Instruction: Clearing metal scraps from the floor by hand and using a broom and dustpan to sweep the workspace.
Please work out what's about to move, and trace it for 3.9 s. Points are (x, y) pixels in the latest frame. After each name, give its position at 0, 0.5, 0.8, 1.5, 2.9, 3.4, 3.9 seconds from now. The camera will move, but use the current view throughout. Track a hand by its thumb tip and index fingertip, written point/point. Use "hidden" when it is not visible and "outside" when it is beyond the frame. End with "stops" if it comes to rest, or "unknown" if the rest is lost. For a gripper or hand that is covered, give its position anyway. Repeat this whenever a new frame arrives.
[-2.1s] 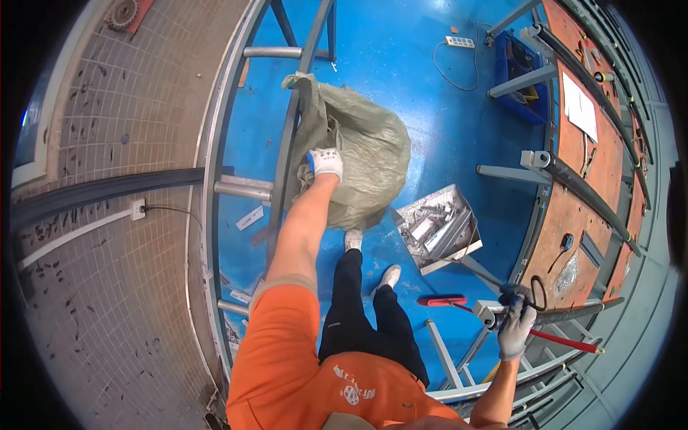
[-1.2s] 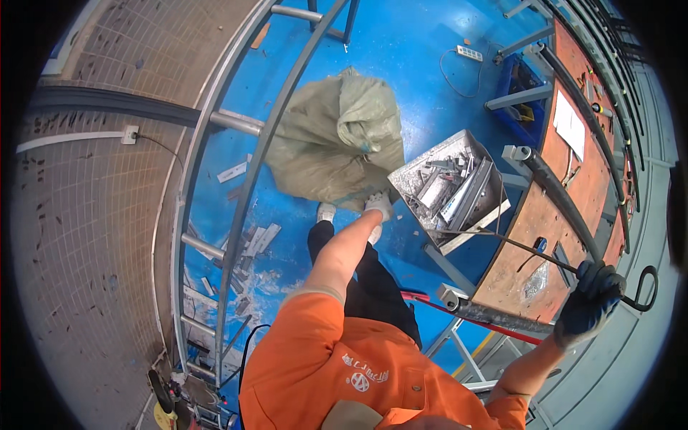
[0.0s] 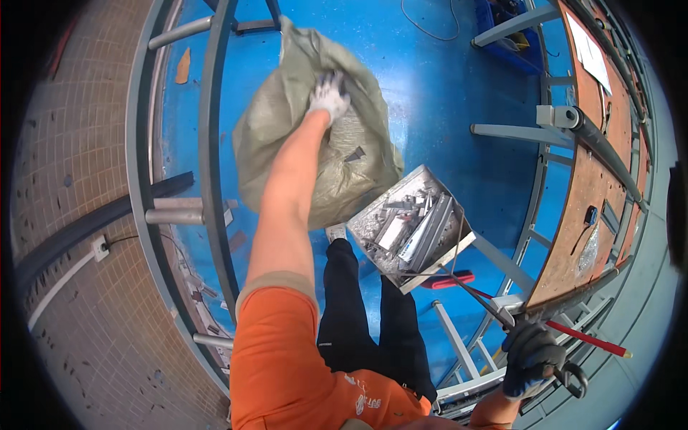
green woven sack: (317, 134) (338, 131) (343, 134) (335, 127) (346, 124) (347, 134) (340, 128)
long-handled metal dustpan: (411, 228) (420, 212) (421, 209) (414, 229) (396, 205) (387, 177) (405, 175)
left hand: (349, 99)/(343, 80) (353, 151)/(357, 142) (353, 165)/(354, 158) (342, 186)/(342, 172) (313, 199)/(286, 202) (311, 203)/(290, 200) (317, 206)/(302, 206)
right hand: (552, 373)/(524, 367) (543, 345)/(517, 342) (524, 346)/(507, 341) (538, 391)/(516, 377) (476, 260)/(465, 250) (286, 126)/(297, 131) (262, 90)/(284, 96)

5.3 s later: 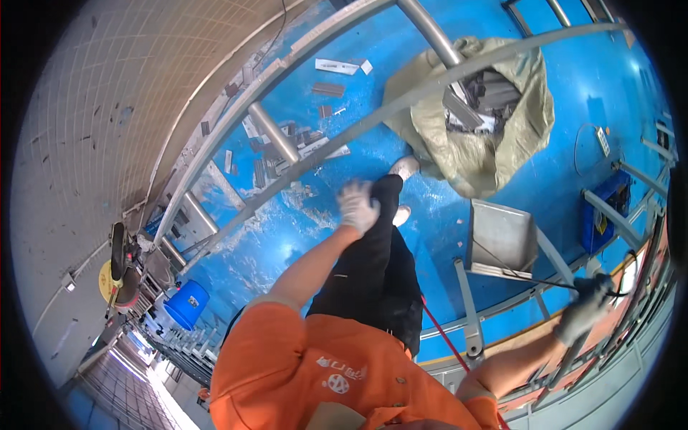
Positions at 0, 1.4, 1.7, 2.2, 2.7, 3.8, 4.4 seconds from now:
long-handled metal dustpan: (502, 240) (446, 206) stops
wide white metal offcut: (317, 148) (308, 151) (309, 155) (308, 162) (386, 137) (474, 124) (474, 124)
handful of grey metal offcuts: hidden (277, 134) (277, 136) (281, 129) (301, 122) hidden hidden
left hand: (375, 202)/(367, 184) (279, 154)/(272, 139) (276, 152)/(271, 136) (276, 142)/(270, 124) (308, 127)/(301, 114) (331, 82)/(329, 68) (335, 95)/(327, 80)
right hand: (603, 280)/(596, 272) (321, 153)/(318, 142) (324, 155)/(321, 146) (320, 163)/(321, 155) (373, 155)/(387, 148) (390, 160)/(394, 153) (395, 150)/(402, 145)

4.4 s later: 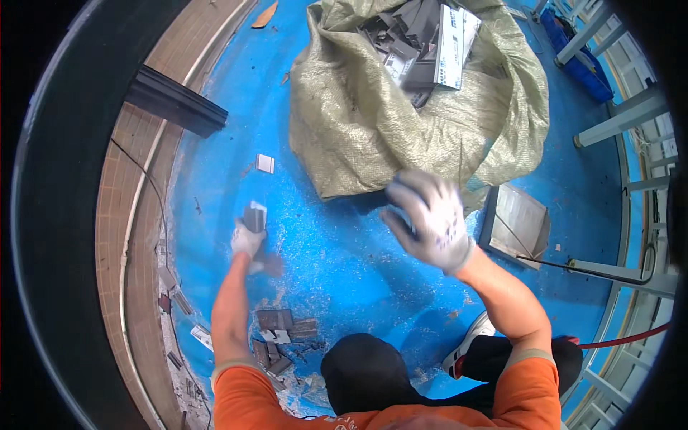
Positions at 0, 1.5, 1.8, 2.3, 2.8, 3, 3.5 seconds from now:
white strip and ribbed grey offcuts: (254, 220) (459, 119) stops
bunch of small metal scraps: (277, 339) (277, 339) (273, 339) (271, 343) (267, 326) (266, 329) (267, 323)
left hand: (265, 232)/(244, 222) (263, 377)/(258, 383) (273, 373)/(265, 377) (265, 378)/(261, 380) (258, 334)/(246, 333) (257, 336)/(247, 336) (260, 326)/(258, 320)
right hand: (392, 214)/(394, 188) (320, 299)/(311, 281) (292, 325)/(288, 306) (290, 320)/(293, 307) (295, 330)/(298, 317) (295, 332)/(298, 321) (277, 323)/(282, 319)

